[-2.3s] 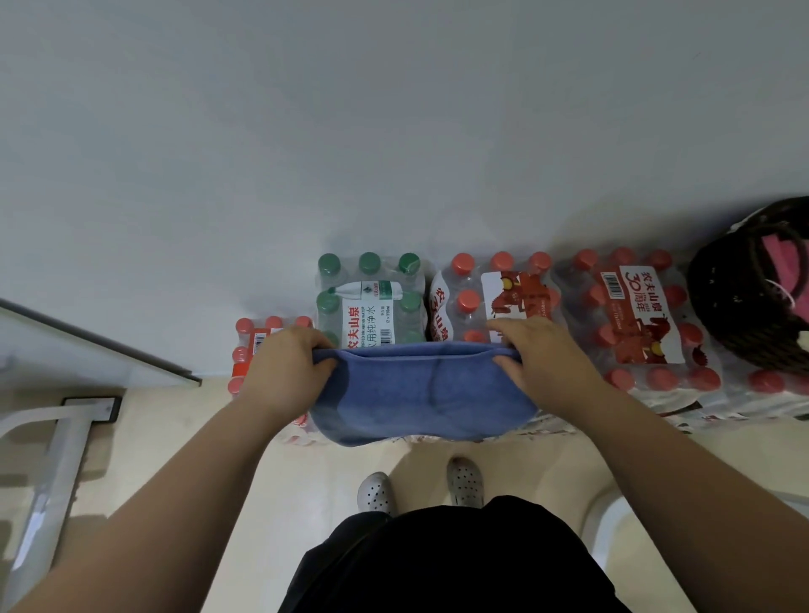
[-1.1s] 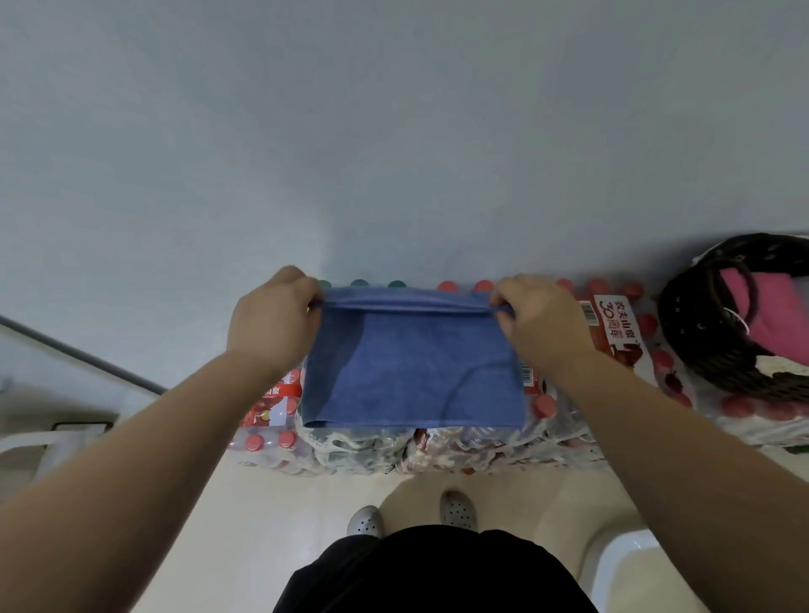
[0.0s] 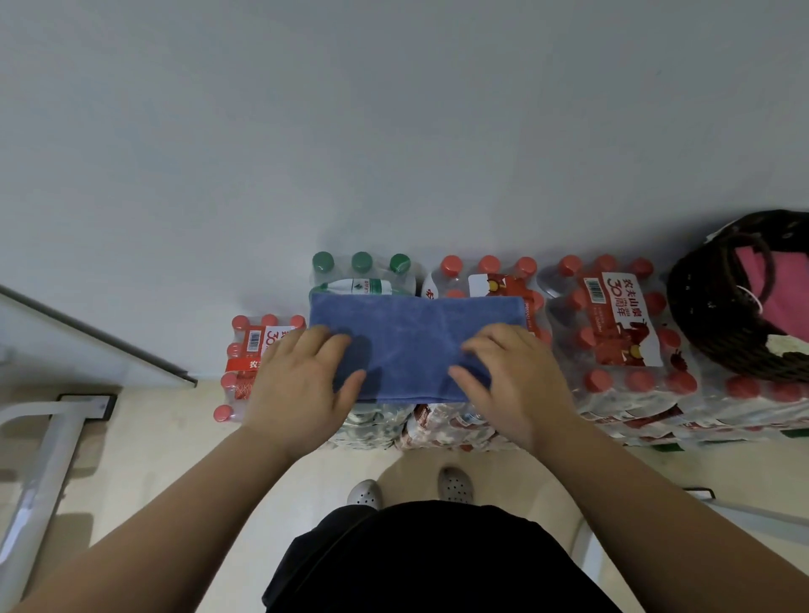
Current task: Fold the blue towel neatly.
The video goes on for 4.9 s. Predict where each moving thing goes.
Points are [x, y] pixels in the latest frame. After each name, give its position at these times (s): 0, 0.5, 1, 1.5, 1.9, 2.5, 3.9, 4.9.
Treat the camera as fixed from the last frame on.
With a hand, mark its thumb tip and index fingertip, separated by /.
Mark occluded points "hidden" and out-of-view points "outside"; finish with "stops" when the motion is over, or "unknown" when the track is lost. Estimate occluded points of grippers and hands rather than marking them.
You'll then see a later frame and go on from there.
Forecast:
blue towel: [417, 349] [433, 332] [433, 332] [431, 331] [423, 322] [492, 322] [508, 324] [468, 319]
left hand: [358, 372]/[342, 345] [412, 339]/[383, 286] [393, 322]/[370, 276] [370, 339]/[354, 302] [362, 327]/[366, 269] [535, 338]/[540, 297] [518, 341]/[482, 281] [450, 294]/[433, 290]
right hand: [454, 368]/[467, 352] [457, 317]/[485, 277] [430, 313]/[459, 262] [402, 327]/[432, 279] [426, 305]/[451, 265] [554, 297]/[540, 278] [507, 323]/[515, 271] [462, 316]/[479, 269]

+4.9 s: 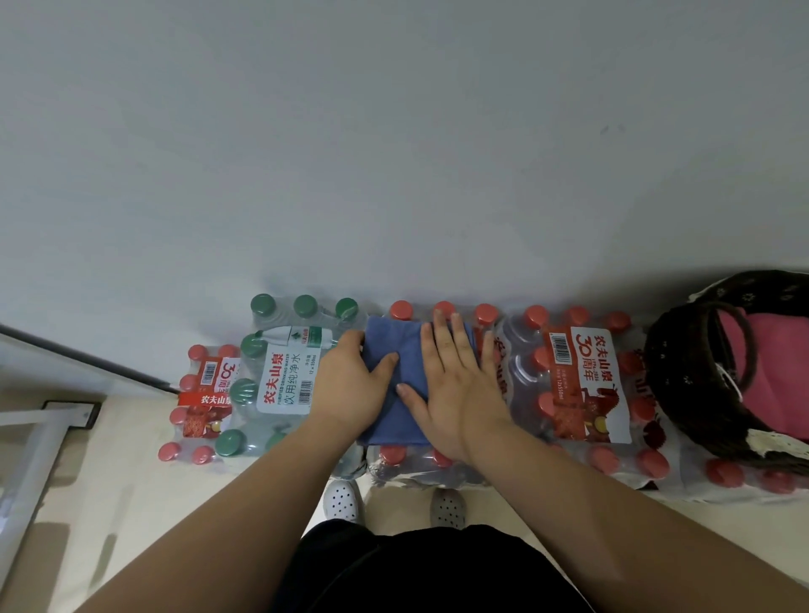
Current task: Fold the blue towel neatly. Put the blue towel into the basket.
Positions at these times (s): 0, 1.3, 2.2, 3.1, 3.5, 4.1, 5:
blue towel: [411, 379] [468, 383] [454, 380] [533, 358] [767, 343] [729, 359] [721, 364]
left hand: [392, 351]/[374, 344] [473, 390]/[460, 328] [462, 385]/[456, 335] [545, 379]/[553, 305] outside [773, 389]/[752, 316] [737, 391]/[730, 316]
right hand: [400, 379]/[429, 321] [479, 391]/[479, 337] [462, 416]/[470, 349] [557, 348]/[582, 303] outside [772, 330]/[773, 289] [733, 374]/[728, 309]

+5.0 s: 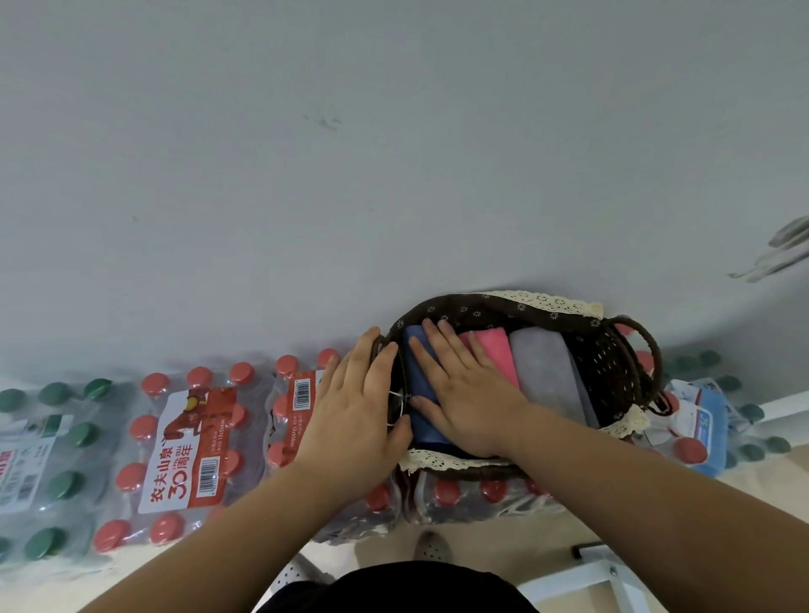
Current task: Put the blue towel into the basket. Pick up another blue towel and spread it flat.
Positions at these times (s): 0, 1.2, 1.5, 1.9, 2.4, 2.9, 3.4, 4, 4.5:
blue towel: [429, 386] [445, 367] stops
left hand: [404, 414]/[390, 345] [474, 508]/[488, 422] [657, 612]/[689, 522] outside outside outside outside outside outside
right hand: [413, 396]/[417, 334] [514, 455]/[543, 400] [708, 593]/[761, 553] outside outside outside outside outside outside

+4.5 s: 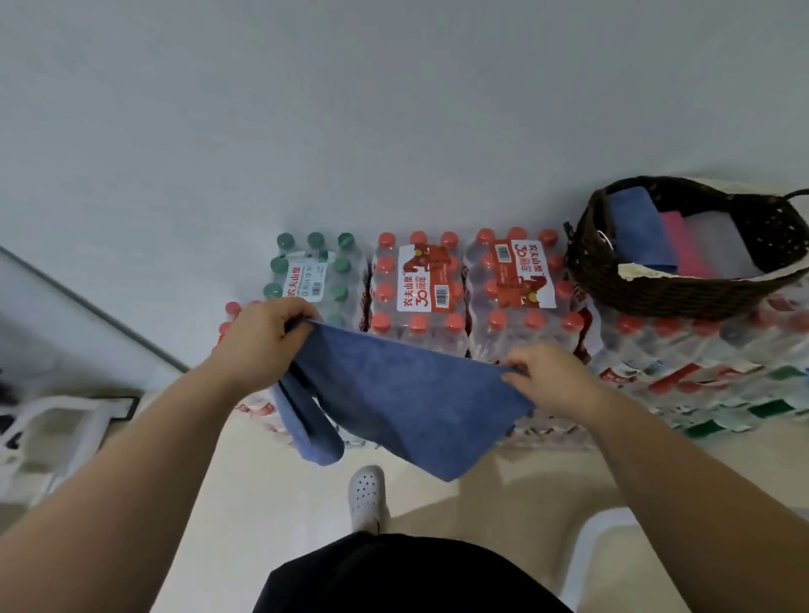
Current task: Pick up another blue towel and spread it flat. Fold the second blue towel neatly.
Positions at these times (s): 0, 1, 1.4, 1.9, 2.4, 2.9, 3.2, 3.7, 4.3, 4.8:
blue towel: [398, 392] [388, 300] [425, 280] [437, 279] [441, 282] [429, 275] [406, 283] [379, 276] [368, 264] [357, 270]
left hand: [304, 324]/[319, 327] [320, 243]/[331, 242] [378, 222]/[375, 201] [423, 271]/[409, 250] [353, 321]/[333, 300] [276, 252]/[282, 260] [240, 233]/[247, 240] [259, 270]/[265, 253] [269, 268]/[282, 246] [238, 324]/[237, 325]
right hand: [506, 373]/[510, 387] [531, 266]/[523, 258] [500, 226]/[530, 208] [477, 261]/[503, 237] [391, 278]/[399, 246] [392, 282]/[401, 253] [391, 279]/[399, 248] [337, 253]/[358, 243] [274, 229]/[277, 249] [239, 228]/[260, 224]

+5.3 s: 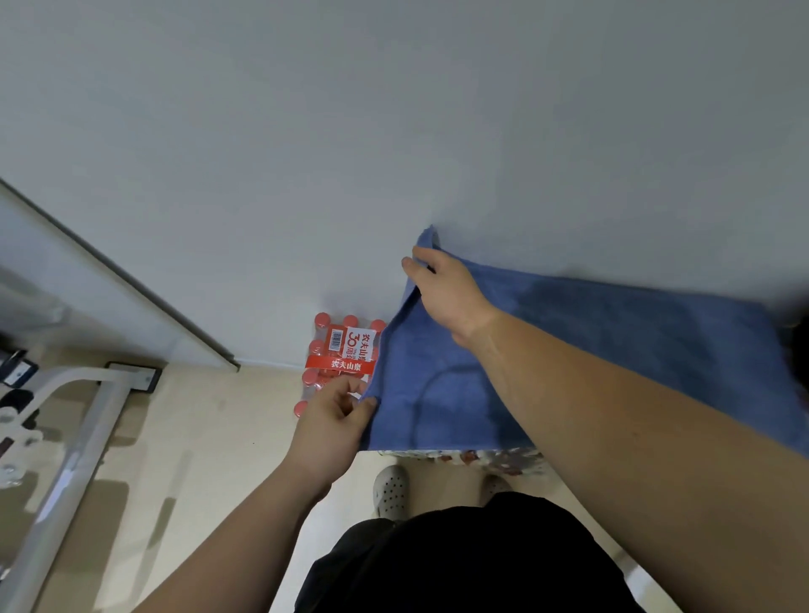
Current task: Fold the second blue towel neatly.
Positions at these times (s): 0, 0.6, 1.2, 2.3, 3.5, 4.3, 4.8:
blue towel: [562, 364] [703, 374] [678, 376] [722, 378] [562, 360] [508, 353] [526, 353]
left hand: [374, 393]/[376, 397] [671, 414]/[674, 409] [715, 431]/[712, 423] [606, 419]/[608, 429] [449, 426]/[449, 431] [509, 381]/[503, 373] [611, 432]/[589, 427]
right hand: [406, 258]/[414, 247] [619, 281]/[605, 233] [683, 324]/[681, 284] [630, 340]/[610, 316] [440, 317]/[455, 275] [561, 326]/[595, 290] [588, 325]/[578, 294]

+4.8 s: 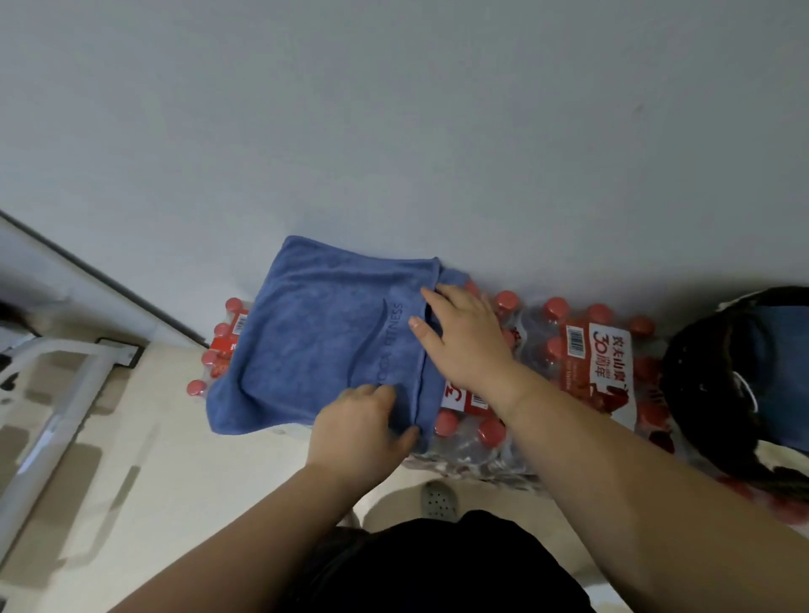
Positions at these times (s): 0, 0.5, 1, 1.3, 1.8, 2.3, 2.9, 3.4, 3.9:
blue towel: [339, 341] [335, 344] [347, 343] [347, 350] [345, 351] [332, 372] [348, 374] [321, 384] [316, 449]
left hand: [418, 429]/[387, 421] [380, 421]/[374, 422] [428, 430]/[410, 446] [392, 405]/[378, 417] [332, 418]/[319, 347] [287, 419]/[292, 390] [283, 296]/[285, 284] [243, 309]/[245, 303] [208, 387]/[237, 374]
right hand: [414, 317]/[425, 285] [408, 304]/[417, 284] [431, 344]/[445, 302] [390, 347]/[405, 296] [375, 369]/[408, 314] [380, 416]/[414, 373] [447, 330]/[456, 326] [461, 354]/[449, 343] [496, 422]/[497, 417]

